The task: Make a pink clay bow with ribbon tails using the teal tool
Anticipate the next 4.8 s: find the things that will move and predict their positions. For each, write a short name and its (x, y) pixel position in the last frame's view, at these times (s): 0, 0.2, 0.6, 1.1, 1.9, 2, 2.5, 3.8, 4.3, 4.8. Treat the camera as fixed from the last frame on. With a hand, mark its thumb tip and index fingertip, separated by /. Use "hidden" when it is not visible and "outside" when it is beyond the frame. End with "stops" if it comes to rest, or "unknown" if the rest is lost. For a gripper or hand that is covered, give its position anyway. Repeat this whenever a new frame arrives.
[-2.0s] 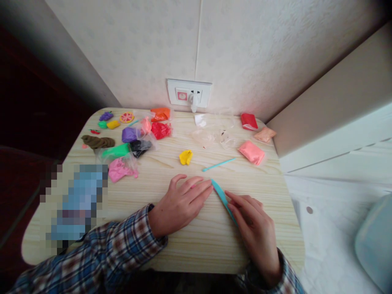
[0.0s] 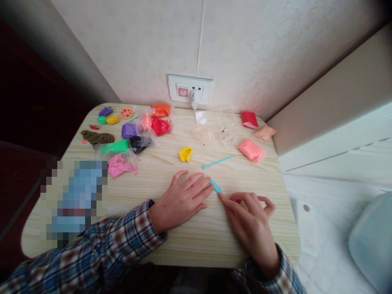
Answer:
teal plastic clay knife: (224, 197) (224, 198) (228, 194) (233, 190) (228, 189) (228, 189) (228, 189) (226, 194) (224, 198) (227, 194)
left hand: (207, 205)/(214, 188) (207, 204)/(214, 188) (206, 203)/(212, 186) (207, 204)/(213, 188) (206, 203)/(212, 193) (205, 201)/(211, 191) (204, 199)/(209, 194) (206, 213)/(214, 202) stops
right hand: (231, 206)/(219, 196) (227, 204)/(221, 196) (232, 199)/(226, 193) (236, 197)/(230, 187) (229, 195)/(225, 187) (224, 196)/(218, 188) (218, 198)/(212, 190) (228, 197)/(224, 194) (226, 200)/(221, 203) (231, 198)/(226, 199)

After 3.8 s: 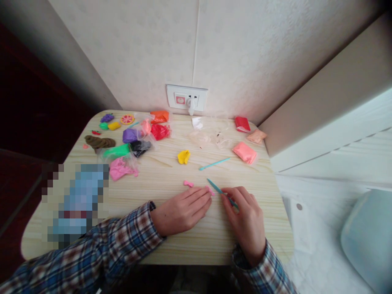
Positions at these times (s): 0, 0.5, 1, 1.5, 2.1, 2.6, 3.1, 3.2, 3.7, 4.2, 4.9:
left hand: (204, 212)/(212, 202) (204, 212)/(212, 202) (205, 211)/(213, 202) (205, 211)/(213, 202) (205, 211)/(213, 202) (205, 211)/(214, 202) (206, 211)/(214, 202) (206, 211)/(214, 202) (204, 211)/(214, 204) (199, 202)/(208, 198) (209, 193)/(206, 193)
right hand: (224, 196)/(220, 194) (223, 200)/(218, 203) (227, 197)/(222, 199) (223, 200)/(220, 203) (225, 198)/(221, 203) (224, 196)/(221, 200) (225, 202)/(222, 205) (225, 201)/(222, 205) (231, 194)/(228, 193) (228, 197)/(224, 192) (230, 193)/(226, 190)

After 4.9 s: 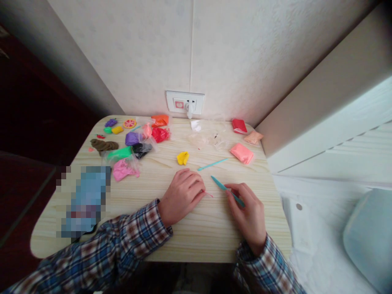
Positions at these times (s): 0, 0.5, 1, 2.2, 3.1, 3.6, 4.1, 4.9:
teal plastic clay knife: (227, 190) (227, 190) (228, 192) (220, 198) (218, 196) (215, 200) (211, 199) (224, 194)
flat pink clay strip: (208, 194) (205, 186) (204, 188) (204, 188) (208, 193) stops
left hand: (207, 192)/(205, 192) (208, 185)/(203, 189) (136, 179)/(123, 163) (200, 199)/(202, 191) (202, 207)/(209, 196) (202, 211)/(209, 196) (205, 217)/(209, 195) (202, 207)/(210, 195)
right hand: (227, 192)/(224, 189) (228, 193)/(225, 190) (227, 196)/(226, 192) (222, 202)/(218, 194) (218, 200)/(215, 194) (216, 202)/(212, 201) (214, 201)/(210, 201) (224, 196)/(222, 192)

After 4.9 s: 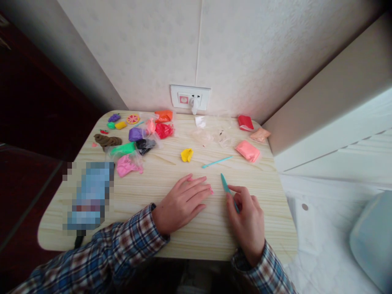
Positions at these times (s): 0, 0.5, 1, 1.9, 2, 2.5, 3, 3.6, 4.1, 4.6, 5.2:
teal plastic clay knife: (228, 192) (222, 187) stops
flat pink clay strip: (211, 191) (208, 183) (205, 184) stops
left hand: (206, 204)/(214, 192) (210, 189)/(210, 178) (208, 189)/(208, 174) (207, 186)/(208, 184) (207, 186)/(208, 184) (206, 186)/(207, 183) (205, 186)/(207, 184) (207, 187)/(206, 184) (205, 184)/(205, 185) (208, 190)/(207, 181) (204, 184)/(203, 182)
right hand: (228, 194)/(227, 190) (224, 184)/(221, 179) (206, 183)/(208, 185) (210, 187)/(209, 181) (211, 187)/(210, 182) (211, 187)/(210, 183) (210, 187)/(209, 183) (210, 186)/(209, 184) (209, 186)/(208, 184) (210, 184)/(209, 187) (208, 185)/(206, 187)

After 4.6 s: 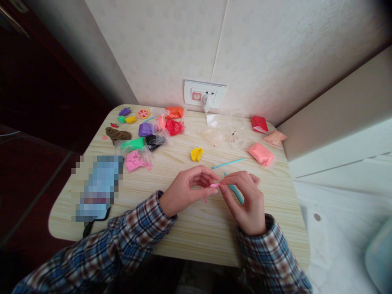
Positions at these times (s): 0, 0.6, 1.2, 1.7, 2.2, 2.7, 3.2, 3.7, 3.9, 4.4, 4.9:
teal plastic clay knife: (235, 189) (235, 189) (235, 189) (235, 189) (235, 189) (235, 189) (235, 189) (235, 189) (235, 189) (235, 189) (233, 198)
flat pink clay strip: (216, 185) (215, 185) (218, 192) (222, 196) (234, 200) (233, 202) (230, 197) (229, 195) (229, 192) (219, 196) (219, 196)
left hand: (220, 193)/(218, 183) (216, 186)/(214, 184) (206, 181)/(212, 177) (216, 203)/(220, 202) (224, 226)/(229, 223) (225, 225)/(226, 224) (223, 224)/(223, 224) (221, 222)/(222, 224) (221, 220)/(222, 222) (219, 215)/(222, 210) (216, 218)/(222, 209)
right hand: (222, 186)/(220, 189) (219, 187)/(217, 188) (221, 193)/(225, 201) (227, 193)/(231, 209) (246, 197)/(246, 207) (236, 199)/(235, 197) (234, 197)/(232, 198) (232, 196)/(231, 198) (230, 190)/(230, 194) (236, 197)/(240, 196) (238, 198)/(240, 204)

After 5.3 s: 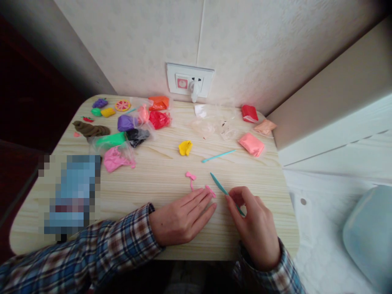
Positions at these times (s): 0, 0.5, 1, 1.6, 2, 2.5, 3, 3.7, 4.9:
teal plastic clay knife: (226, 194) (227, 199) (220, 204) (227, 200) (229, 201) (224, 201) (229, 198) stops
left hand: (205, 221)/(216, 207) (206, 222)/(218, 209) (208, 220)/(216, 207) (208, 218)/(215, 205) (209, 217)/(214, 205) (207, 218)/(211, 208) (208, 214)/(213, 204) (207, 212)/(214, 203) (206, 207)/(215, 202)
right hand: (228, 197)/(228, 200) (230, 204)/(232, 212) (224, 205)/(227, 214) (228, 205)/(231, 212) (228, 207)/(231, 216) (225, 203)/(229, 213) (231, 202)/(233, 209) (231, 202)/(232, 209) (232, 201)/(233, 206)

